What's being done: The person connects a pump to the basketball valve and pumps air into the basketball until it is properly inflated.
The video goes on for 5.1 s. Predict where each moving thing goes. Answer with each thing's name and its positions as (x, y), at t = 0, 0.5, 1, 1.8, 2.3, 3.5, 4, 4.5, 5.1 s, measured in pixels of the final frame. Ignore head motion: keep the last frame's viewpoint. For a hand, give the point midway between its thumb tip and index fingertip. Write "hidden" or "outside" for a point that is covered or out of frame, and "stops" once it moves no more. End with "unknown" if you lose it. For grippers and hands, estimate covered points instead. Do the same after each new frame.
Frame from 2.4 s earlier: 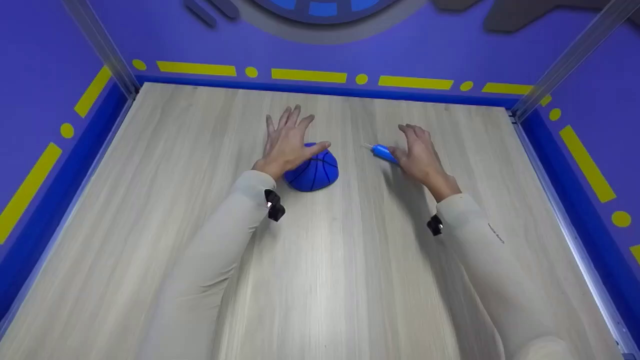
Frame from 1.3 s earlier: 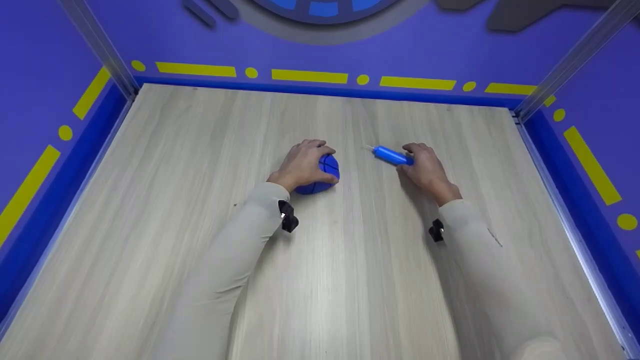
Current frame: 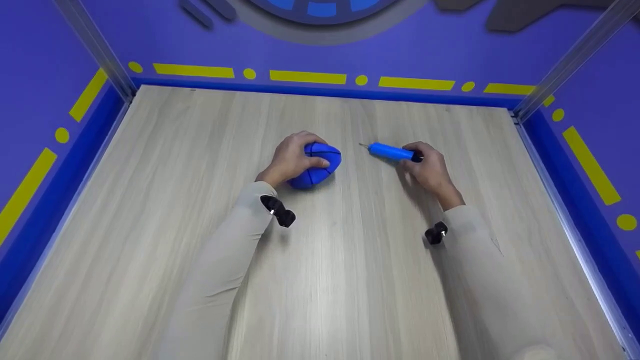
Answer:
deflated blue basketball: (314, 166) (311, 159) (304, 151) (296, 147) (299, 147) (298, 152) (299, 153) stops
blue hand pump: (392, 152) (388, 144) (387, 137) (376, 132) (369, 130) (358, 139) stops
left hand: (331, 158) (324, 148) (314, 138) (302, 134) (304, 134) (305, 138) (311, 138) stops
right hand: (407, 160) (402, 152) (403, 147) (392, 142) (383, 138) (374, 145) stops

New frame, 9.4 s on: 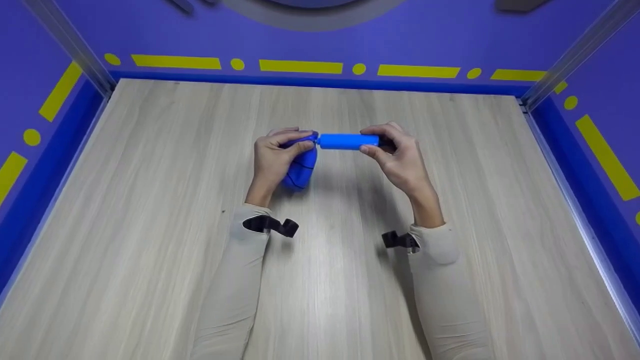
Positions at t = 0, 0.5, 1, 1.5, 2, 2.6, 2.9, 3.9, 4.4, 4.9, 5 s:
deflated blue basketball: (300, 161) (301, 161) (302, 161) (303, 161) (302, 162) (284, 155) (283, 156) (284, 157) (283, 161) stops
blue hand pump: (349, 142) (348, 143) (355, 142) (354, 143) (352, 143) (346, 146) (343, 147) (343, 145) (338, 148) stops
left hand: (314, 141) (315, 141) (315, 138) (319, 137) (334, 144) (349, 151) (351, 151) (356, 151) (365, 152) stops
right hand: (365, 146) (365, 146) (370, 145) (371, 144) (370, 144) (365, 147) (362, 147) (378, 149) (373, 150) (379, 147) (381, 146)

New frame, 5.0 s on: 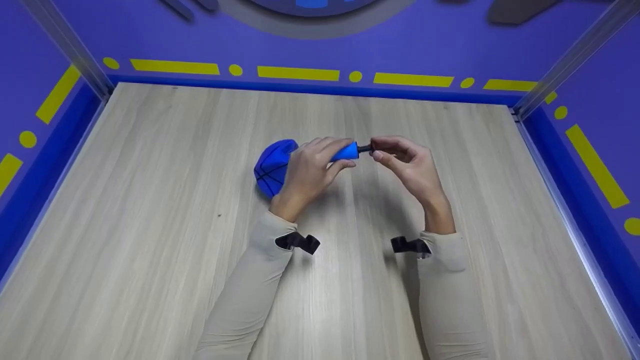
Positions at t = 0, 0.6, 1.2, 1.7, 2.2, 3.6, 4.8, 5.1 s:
blue hand pump: (331, 153) (330, 153) (328, 152) (317, 149) (316, 149) (325, 152) stops
left hand: (359, 156) (359, 158) (358, 158) (346, 152) (346, 151) (353, 155) stops
right hand: (376, 152) (370, 157) (369, 160) (399, 153) (401, 153) (381, 155) (364, 157) (364, 160)

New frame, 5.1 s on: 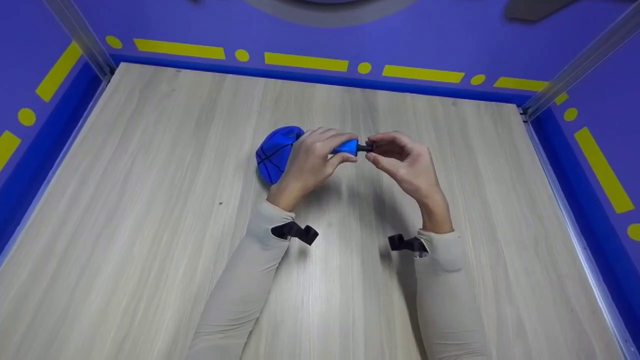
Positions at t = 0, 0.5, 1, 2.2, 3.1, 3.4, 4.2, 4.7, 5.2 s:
blue hand pump: (331, 146) (321, 141) (324, 142) (319, 141) (323, 143) (323, 142) (317, 139) (323, 142) (324, 142)
left hand: (360, 151) (350, 145) (355, 146) (348, 144) (353, 147) (352, 147) (346, 143) (354, 146) (352, 147)
right hand: (372, 153) (411, 147) (387, 146) (409, 144) (362, 148) (363, 148) (406, 142) (370, 145) (366, 146)

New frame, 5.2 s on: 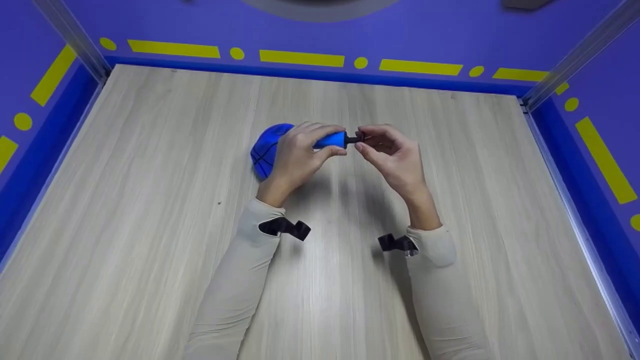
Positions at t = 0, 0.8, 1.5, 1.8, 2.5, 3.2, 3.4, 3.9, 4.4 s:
right hand: (362, 143) (394, 136) (355, 144) (365, 143) (388, 137) (354, 145) (357, 146) (393, 136) (393, 136)

